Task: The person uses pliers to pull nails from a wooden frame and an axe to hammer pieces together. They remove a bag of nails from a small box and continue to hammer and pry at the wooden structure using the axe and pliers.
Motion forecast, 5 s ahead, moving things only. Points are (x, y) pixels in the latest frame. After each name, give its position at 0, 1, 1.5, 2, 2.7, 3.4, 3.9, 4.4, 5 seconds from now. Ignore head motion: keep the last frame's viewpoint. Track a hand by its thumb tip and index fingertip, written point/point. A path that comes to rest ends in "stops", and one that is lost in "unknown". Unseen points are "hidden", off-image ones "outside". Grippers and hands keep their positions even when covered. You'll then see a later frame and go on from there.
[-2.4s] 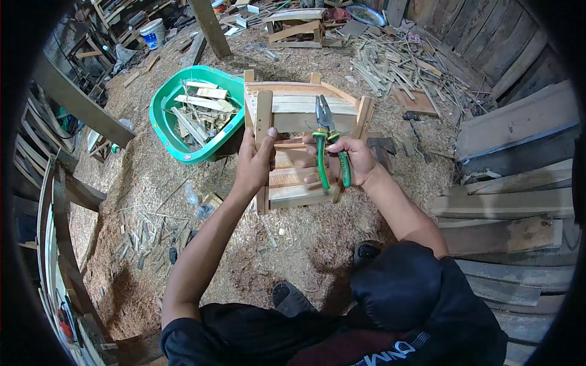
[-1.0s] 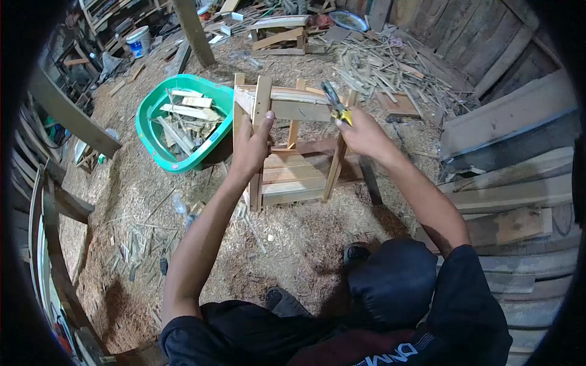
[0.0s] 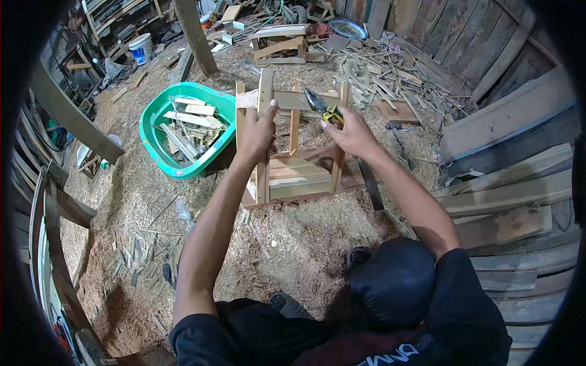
slatted wooden frame: (295, 139) (288, 147) (285, 147) (284, 149) (289, 149) (293, 147) stops
green and yellow pliers: (330, 113) (342, 122) (337, 111) (330, 115) (341, 126) (393, 117) (333, 174) (322, 178) (315, 186)
left hand: (275, 101)/(270, 115) (259, 118)/(257, 127) (256, 120)/(255, 125) (253, 124)/(252, 126) (268, 126)/(265, 125) (279, 124)/(276, 122) (275, 118)/(272, 122) (270, 129)/(268, 132) (271, 131)/(269, 132)
right hand: (325, 122)/(334, 119) (346, 135)/(350, 130) (357, 111)/(349, 103) (345, 108)/(342, 102) (351, 121)/(358, 115) (402, 122)/(403, 118) (334, 179)/(323, 179) (321, 179)/(301, 180) (317, 184)/(286, 187)

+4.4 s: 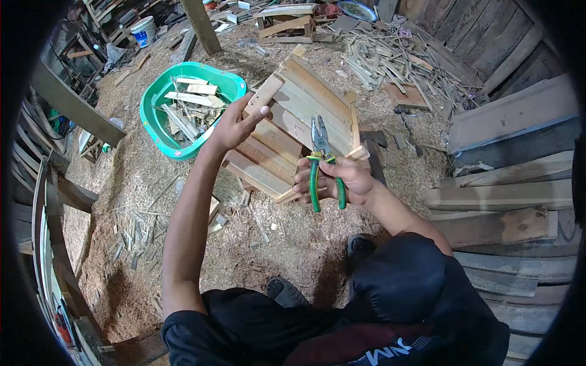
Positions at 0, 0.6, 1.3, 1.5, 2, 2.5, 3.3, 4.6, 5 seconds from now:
slatted wooden frame: (295, 128) (296, 128) (290, 128) (290, 128) (290, 127) (294, 127) (300, 119) (279, 119) (279, 127)
green and yellow pliers: (323, 161) (315, 169) (317, 176) (315, 175) (319, 168) (328, 161) (349, 108) (382, 111) (319, 98)
left hand: (268, 107)/(267, 110) (269, 109)/(268, 110) (262, 104)/(262, 111) (261, 103)/(261, 107) (261, 105)/(261, 111) (269, 98)/(267, 103) (278, 74)/(273, 87) (243, 77)/(241, 91) (248, 95)/(244, 104)
right hand: (322, 162)/(301, 162) (317, 168)/(284, 169) (316, 183)/(297, 169) (315, 180)/(296, 168) (323, 169)/(297, 159) (314, 164)/(314, 168) (359, 116)/(363, 100) (374, 103)/(369, 99) (304, 107)/(313, 91)

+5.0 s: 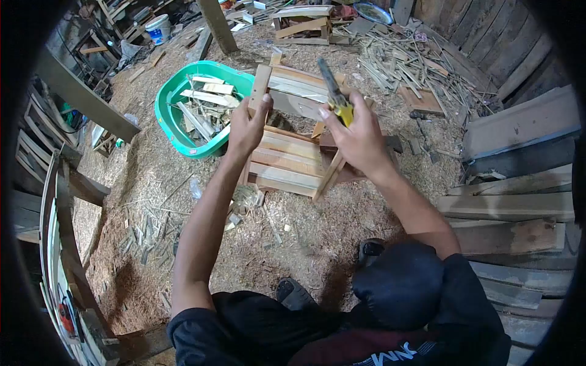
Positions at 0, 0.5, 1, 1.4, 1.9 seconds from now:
green and yellow pliers: (340, 103) (309, 78) (309, 84) (318, 130) (309, 136)
left hand: (268, 97)/(263, 106) (259, 102)/(258, 114) (253, 107)/(258, 119) (251, 96)/(254, 113) (250, 101)/(254, 114)
right hand: (324, 112)/(333, 96) (306, 99)/(317, 79) (298, 101)/(318, 90) (309, 135)/(304, 135) (302, 140)/(299, 145)

